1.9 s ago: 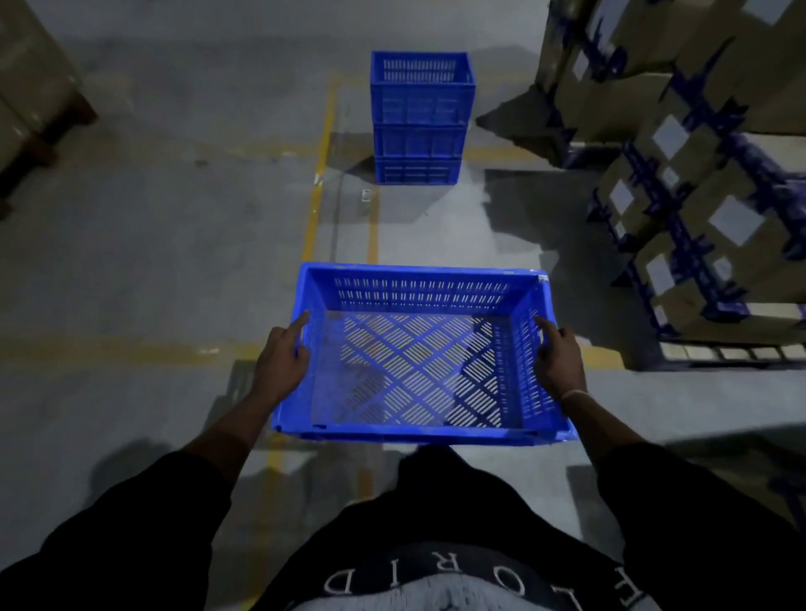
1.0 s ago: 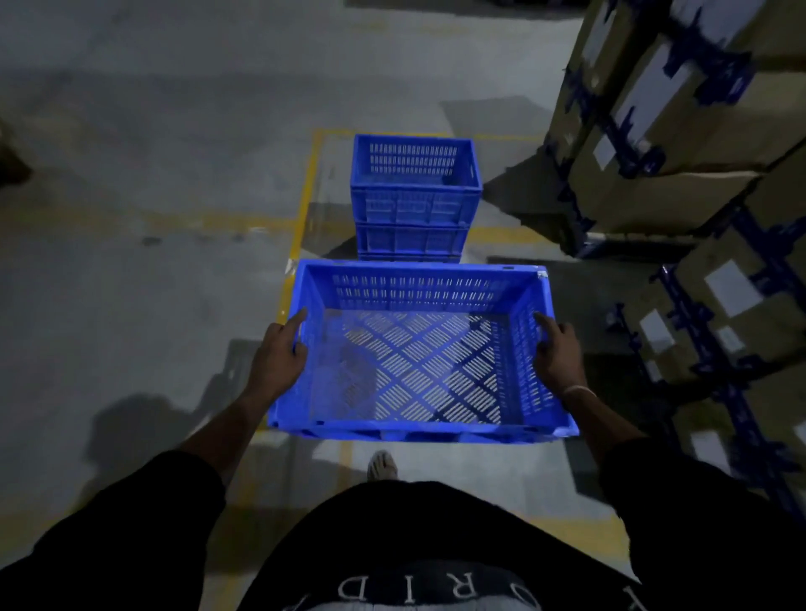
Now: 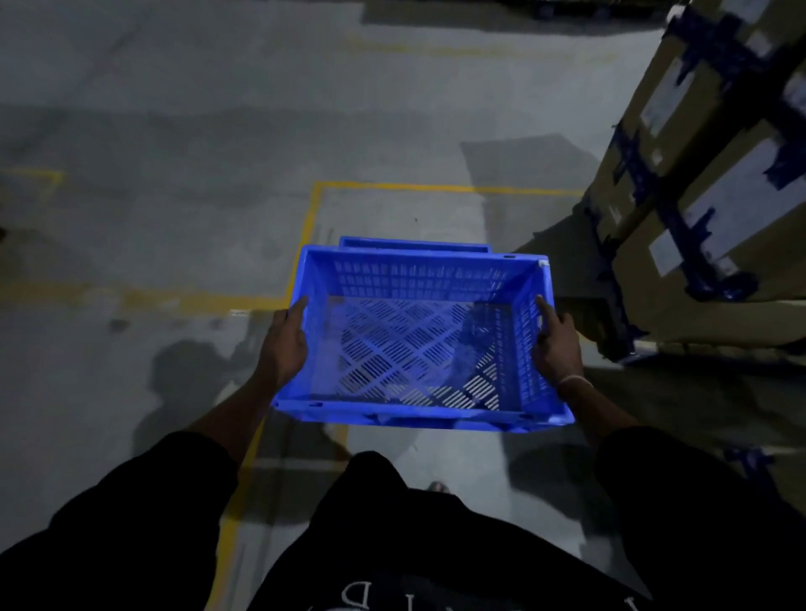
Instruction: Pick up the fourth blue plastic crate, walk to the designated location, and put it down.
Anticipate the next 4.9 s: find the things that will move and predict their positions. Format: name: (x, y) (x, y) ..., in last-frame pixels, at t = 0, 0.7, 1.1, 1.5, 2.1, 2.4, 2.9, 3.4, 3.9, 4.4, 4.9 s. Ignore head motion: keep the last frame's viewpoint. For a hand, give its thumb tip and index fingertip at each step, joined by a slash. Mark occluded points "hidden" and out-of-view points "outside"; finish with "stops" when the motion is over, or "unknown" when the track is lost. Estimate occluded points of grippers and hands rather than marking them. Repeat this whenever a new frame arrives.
blue perforated plastic crate: (422, 340) (416, 256) stops
left hand: (295, 333)/(299, 301) (323, 244)/(325, 220) (328, 238)/(329, 213) (328, 246)/(328, 218) (345, 258)/(334, 228) (350, 264)/(334, 227) (353, 266)/(336, 229) (355, 265)/(336, 229) (379, 300)/(365, 256) (433, 322)/(437, 275) (475, 384)/(496, 342)
right hand: (545, 342)/(541, 301) (500, 251)/(507, 218) (501, 253)/(506, 219) (500, 255)/(505, 220) (487, 264)/(498, 229) (487, 265)/(496, 229) (488, 266)/(499, 231) (485, 265)/(497, 227) (484, 297)/(515, 278) (515, 344)/(563, 331) (528, 462)/(585, 485)

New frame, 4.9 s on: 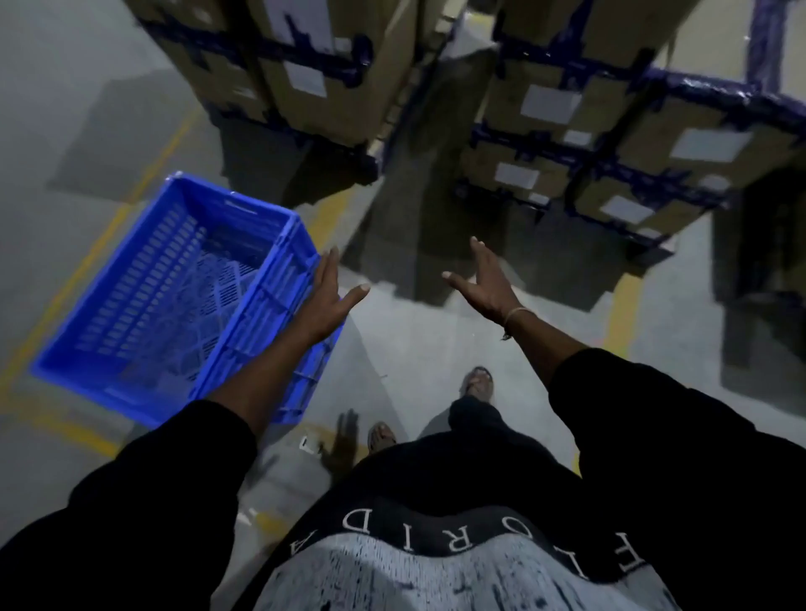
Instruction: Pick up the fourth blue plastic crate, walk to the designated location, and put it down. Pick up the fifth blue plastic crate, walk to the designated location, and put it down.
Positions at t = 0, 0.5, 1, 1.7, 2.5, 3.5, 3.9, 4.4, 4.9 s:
left hand: (368, 289)/(335, 253) (544, 309)/(522, 262) (787, 375)/(770, 326) outside outside outside outside outside outside
right hand: (445, 274)/(473, 241) (649, 335)/(685, 322) outside outside outside outside outside outside outside

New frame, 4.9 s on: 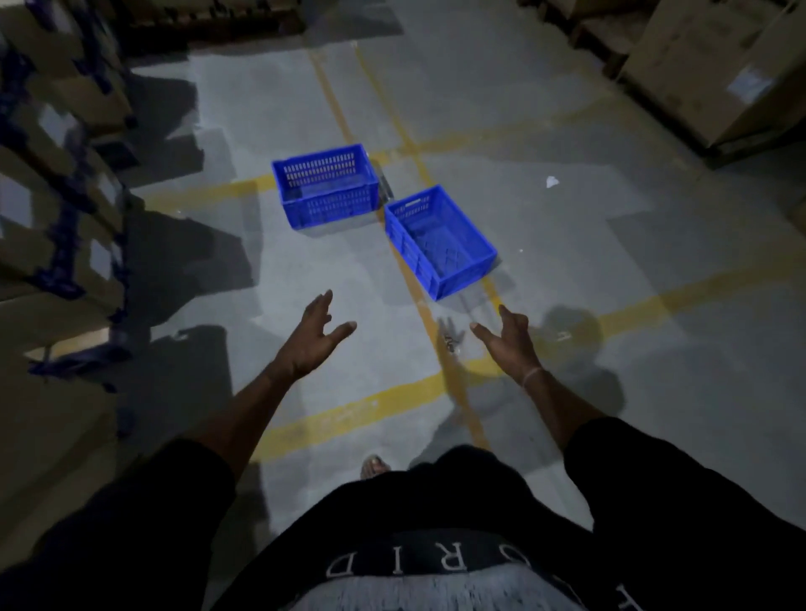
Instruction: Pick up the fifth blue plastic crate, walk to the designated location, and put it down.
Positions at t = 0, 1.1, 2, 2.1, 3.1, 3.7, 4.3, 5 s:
blue perforated plastic crate: (440, 242) (440, 242) (440, 242) (440, 242) (451, 200) (462, 163) (469, 235) (501, 376)
left hand: (353, 325)/(330, 295) (412, 112)/(411, 102) (417, 189)/(426, 181) (416, 198)/(426, 188) (426, 152)/(443, 145) (457, 97)/(480, 89) (502, 153)/(531, 154) (589, 296)/(624, 314)
right hand: (472, 327)/(501, 312) (474, 151)/(499, 163) (459, 228)/(473, 240) (458, 239)/(473, 250) (471, 230)/(490, 226) (461, 204)/(485, 205) (419, 286)/(445, 297) (412, 427)/(430, 463)

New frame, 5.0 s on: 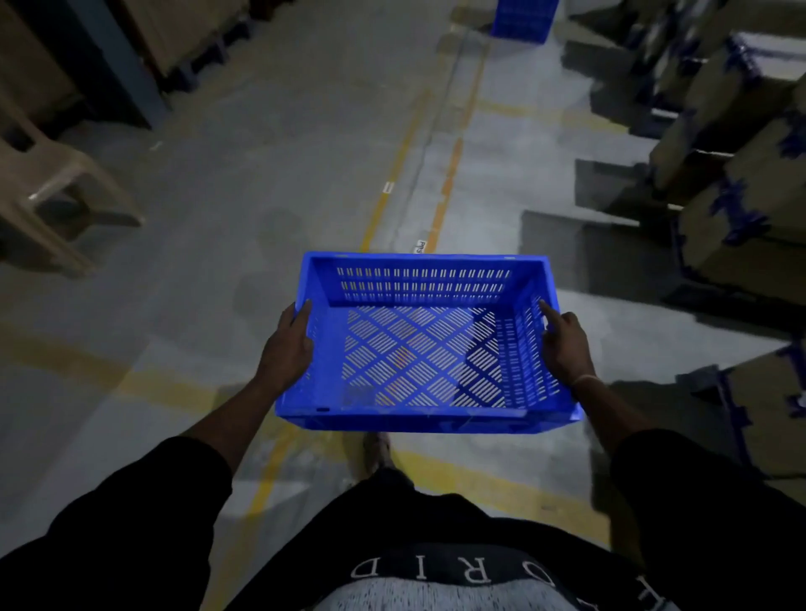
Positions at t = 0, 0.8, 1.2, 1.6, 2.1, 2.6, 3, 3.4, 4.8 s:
blue perforated plastic crate: (427, 344) (464, 178) (490, 124) (494, 77) (504, 33) outside outside outside outside
left hand: (306, 340)/(306, 303) (383, 155)/(386, 135) (419, 98)/(420, 85) (432, 55)/(434, 44) (450, 12)/outside outside outside outside outside
right hand: (544, 335)/(545, 305) (551, 181)/(554, 158) (572, 119)/(572, 102) (565, 72)/(566, 58) (564, 28)/(567, 15) outside outside outside outside

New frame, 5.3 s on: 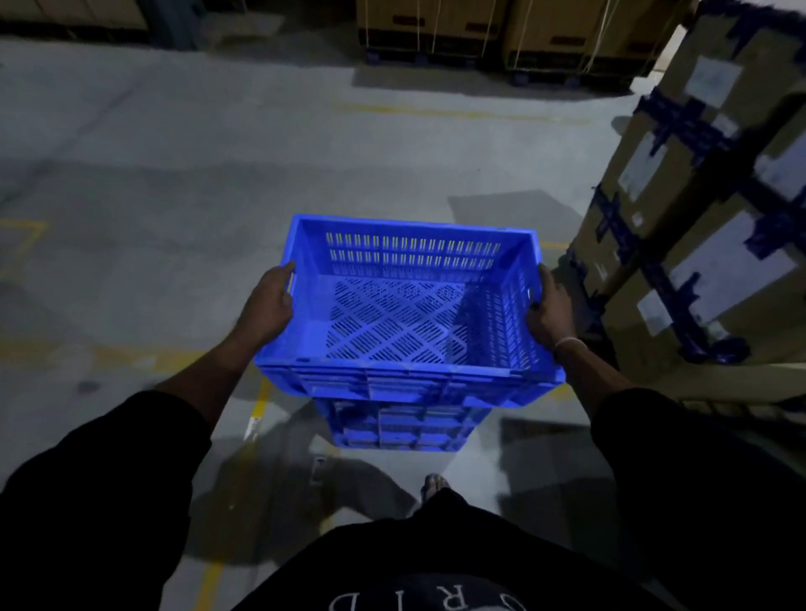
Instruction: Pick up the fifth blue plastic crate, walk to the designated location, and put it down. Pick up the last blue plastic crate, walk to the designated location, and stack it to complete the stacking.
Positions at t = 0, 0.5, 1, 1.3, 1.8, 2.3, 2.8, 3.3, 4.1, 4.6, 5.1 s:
blue perforated plastic crate: (411, 311) (414, 288) (419, 290) (419, 288) (411, 289) (411, 289) (411, 289) (411, 289) (411, 289) (411, 289) hidden
left hand: (280, 299)/(286, 268) (300, 261)/(295, 242) (317, 292)/(302, 246) (325, 284)/(306, 243) (329, 292)/(307, 243) (330, 281)/(307, 241) (362, 291)/(335, 255) (476, 363)/(486, 310) outside outside unknown
right hand: (536, 309)/(543, 269) (521, 267)/(526, 238) (510, 298)/(532, 256) (502, 293)/(524, 256) (500, 295)/(524, 258) (497, 291)/(525, 255) (503, 304)/(532, 276) (542, 373)/(580, 357) outside unknown

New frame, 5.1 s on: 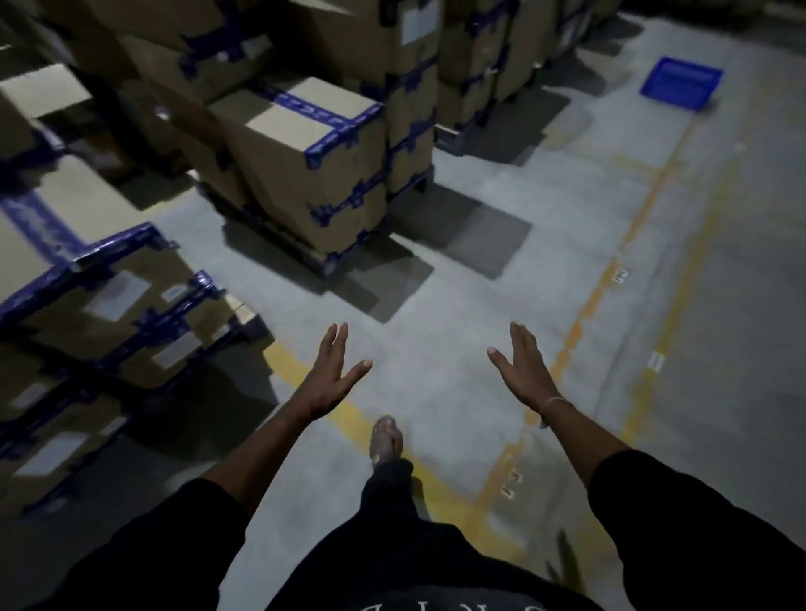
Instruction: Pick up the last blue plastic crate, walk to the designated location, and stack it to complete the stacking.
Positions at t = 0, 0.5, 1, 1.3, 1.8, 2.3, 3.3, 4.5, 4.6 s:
left hand: (368, 363)/(345, 324) (444, 227)/(436, 203) (515, 164)/(508, 149) (560, 118)/(552, 105) (595, 67)/(585, 58) (630, 37)/(626, 29) outside outside outside
right hand: (491, 348)/(513, 324) (540, 256)/(568, 250) (600, 195)/(626, 198) (640, 145)/(664, 147) (660, 97)/(681, 99) (686, 59)/(705, 64) outside/(756, 5) outside outside

